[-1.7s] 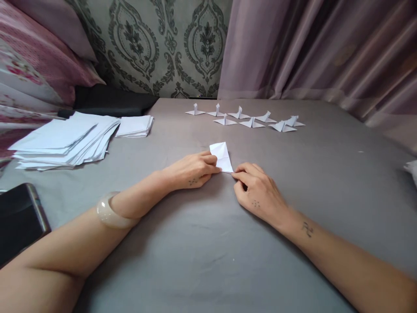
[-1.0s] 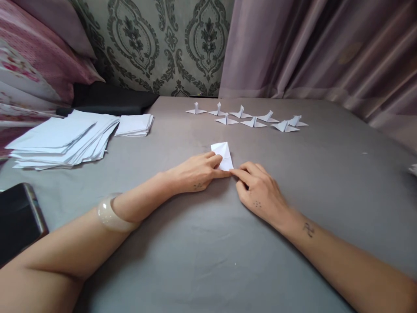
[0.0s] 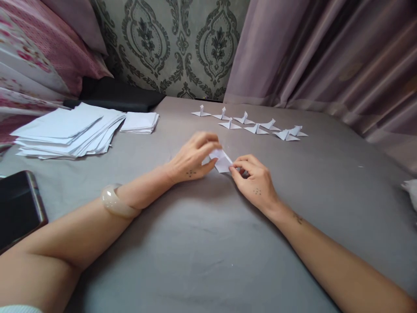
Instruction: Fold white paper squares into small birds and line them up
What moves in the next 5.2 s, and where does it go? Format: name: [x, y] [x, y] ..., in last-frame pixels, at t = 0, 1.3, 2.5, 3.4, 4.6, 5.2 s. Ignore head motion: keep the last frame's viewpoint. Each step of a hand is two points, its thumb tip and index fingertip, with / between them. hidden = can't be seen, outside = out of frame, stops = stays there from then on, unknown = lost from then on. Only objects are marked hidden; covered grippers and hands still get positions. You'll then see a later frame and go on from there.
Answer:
left hand: [215, 162]/[221, 156] [224, 168]/[222, 167] [223, 162]/[225, 152] [226, 180]/[228, 177] [222, 172]/[220, 178] [225, 173]/[224, 171]
right hand: [233, 168]/[231, 170] [237, 173]/[237, 177] [238, 180]/[226, 174] [252, 179]/[242, 184] [247, 177]/[238, 179] [239, 178]/[236, 180]

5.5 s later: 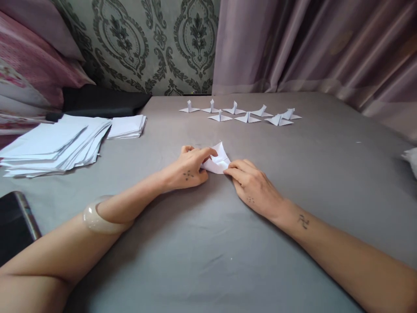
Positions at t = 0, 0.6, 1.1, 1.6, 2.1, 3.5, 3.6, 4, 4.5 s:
white origami paper: [218, 159] [219, 158] [223, 156] [225, 159] [223, 156] [225, 157] [226, 158] [223, 158] [227, 157]
left hand: [204, 171]/[218, 159] [205, 159]/[206, 154] [218, 170]/[222, 171] [224, 182]/[229, 176] [221, 172]/[219, 173] [222, 168]/[224, 168] [221, 168]/[227, 160] [207, 164]/[217, 151] [220, 171]/[225, 171]
right hand: [234, 174]/[223, 179] [233, 175]/[220, 175] [235, 177]/[223, 178] [250, 164]/[242, 169] [230, 168]/[235, 166] [233, 174]/[235, 177] [234, 173]/[232, 175] [234, 175]/[222, 175] [236, 177]/[223, 177]

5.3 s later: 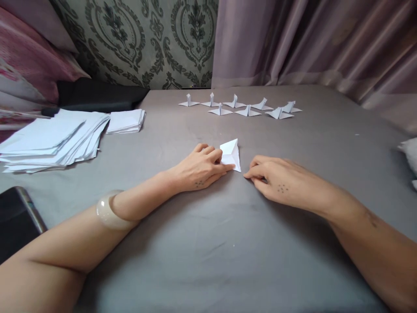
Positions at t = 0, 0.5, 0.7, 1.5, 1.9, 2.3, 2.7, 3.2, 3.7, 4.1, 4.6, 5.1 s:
white origami paper: [231, 155] [225, 154] [224, 153] [224, 147] [221, 148] [230, 149] [230, 150] [229, 153] [224, 159] [227, 162] [224, 156] [233, 155]
left hand: [225, 173]/[232, 169] [217, 159]/[220, 161] [212, 155]/[215, 150] [212, 141]/[210, 146] [215, 143]/[211, 145] [222, 149]/[222, 141] [226, 153]/[227, 148] [227, 156]/[225, 154] [227, 152]/[220, 156] [228, 156]/[222, 157] [228, 156]/[219, 154] [233, 164]/[227, 161]

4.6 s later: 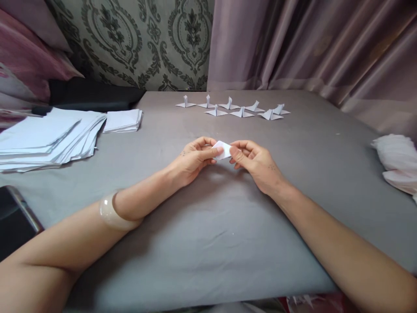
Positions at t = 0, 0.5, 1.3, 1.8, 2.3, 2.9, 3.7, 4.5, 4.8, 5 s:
white origami paper: [222, 150] [231, 149] [222, 155] [219, 153] [219, 152] [218, 153] [218, 155] [220, 144] [222, 141] [220, 151]
left hand: [226, 151]/[218, 149] [231, 158]/[225, 155] [224, 151]/[221, 157] [217, 153]/[218, 154] [212, 155]/[216, 152] [210, 157]/[213, 157] [215, 156]/[211, 155] [220, 146]/[215, 142] [216, 144]/[215, 146] [213, 148]/[213, 152]
right hand: [229, 149]/[229, 149] [229, 151]/[226, 152] [225, 155]/[226, 158] [221, 153]/[222, 154] [223, 157]/[223, 152] [225, 157]/[223, 159] [222, 157]/[225, 158] [222, 147]/[223, 144] [227, 145]/[225, 145] [231, 150]/[222, 153]

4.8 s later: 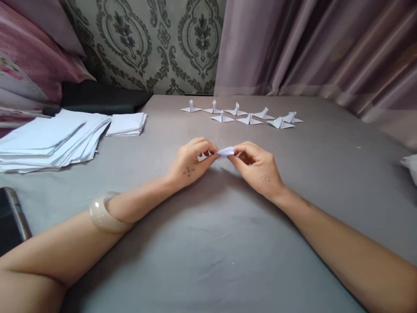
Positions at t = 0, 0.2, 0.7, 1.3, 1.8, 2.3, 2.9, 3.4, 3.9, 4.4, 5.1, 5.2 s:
white origami paper: [225, 152] [223, 163] [221, 173] [221, 171] [221, 172] [222, 173] [221, 172] stops
left hand: [219, 155]/[218, 158] [216, 160]/[216, 163] [213, 176]/[217, 177] [217, 166]/[213, 172] [214, 168]/[211, 172] [217, 171]/[222, 174] [216, 169]/[213, 170] [216, 166]/[211, 170] [216, 166]/[211, 170] [216, 165]/[210, 166] [202, 181]/[210, 183] [201, 179]/[210, 183]
right hand: [231, 157]/[229, 157] [235, 162]/[226, 165] [231, 177]/[225, 175] [228, 168]/[227, 173] [226, 168]/[229, 172] [232, 169]/[224, 170] [231, 173]/[229, 176] [230, 173]/[231, 178] [228, 174]/[222, 175] [228, 174]/[220, 171] [226, 175]/[217, 168] [227, 175]/[218, 168]

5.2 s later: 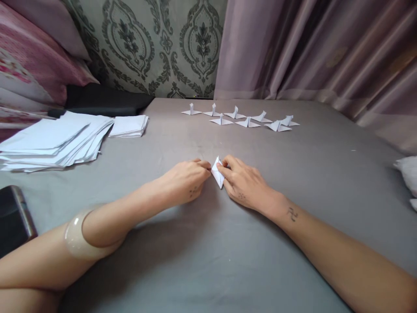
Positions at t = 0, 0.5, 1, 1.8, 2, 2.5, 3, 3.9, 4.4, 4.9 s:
white origami paper: [218, 172] [219, 173] [220, 171] [219, 162] [220, 162] [223, 162] [224, 163] [220, 165] [219, 164] [216, 162]
left hand: [200, 179]/[209, 183] [207, 174]/[213, 177] [215, 171]/[212, 171] [223, 161]/[214, 160] [223, 162]/[216, 161] [222, 162]/[220, 155] [220, 165]/[220, 157] [220, 166]/[224, 159] [221, 167]/[219, 159] [219, 162]/[215, 157]
right hand: [225, 176]/[217, 168] [229, 177]/[218, 170] [226, 170]/[228, 173] [221, 162]/[223, 164] [221, 161]/[221, 164] [226, 160]/[221, 158] [227, 162]/[222, 161] [223, 165]/[222, 166] [219, 165]/[220, 162] [222, 164]/[227, 162]

